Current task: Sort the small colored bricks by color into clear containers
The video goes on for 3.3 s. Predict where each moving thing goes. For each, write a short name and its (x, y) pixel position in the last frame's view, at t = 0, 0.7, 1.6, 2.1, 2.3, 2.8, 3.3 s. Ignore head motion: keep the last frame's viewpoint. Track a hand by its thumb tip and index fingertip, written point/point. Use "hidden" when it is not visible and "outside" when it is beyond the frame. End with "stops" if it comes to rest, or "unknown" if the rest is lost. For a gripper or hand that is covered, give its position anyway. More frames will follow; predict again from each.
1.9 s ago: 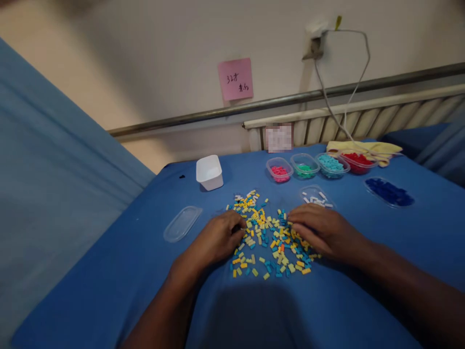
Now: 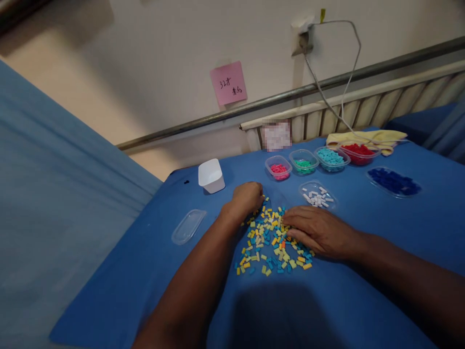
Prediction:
small white brick: hidden hidden (265, 199) (301, 199) hidden hidden hidden
left hand: (262, 199)/(260, 198) (251, 203)/(259, 200) (267, 202)/(267, 202) (280, 198)/(281, 196) (237, 195)/(242, 192) (237, 206)/(245, 203) (239, 201)/(243, 200)
right hand: (288, 235)/(281, 231) (290, 235)/(283, 232) (292, 225)/(285, 217) (308, 201)/(306, 200) (320, 193)/(317, 193) (306, 212)/(300, 213) (301, 220)/(297, 222)

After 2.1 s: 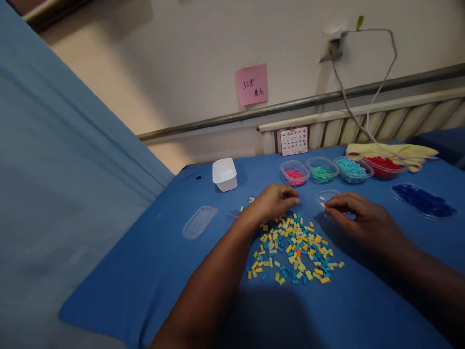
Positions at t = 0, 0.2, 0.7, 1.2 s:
left hand: (298, 202)/(298, 200) (251, 194)/(256, 192) (250, 206)/(258, 204) (252, 200)/(256, 200)
right hand: (331, 209)/(327, 207) (342, 202)/(338, 202) (327, 220)/(320, 220) (321, 227)/(315, 229)

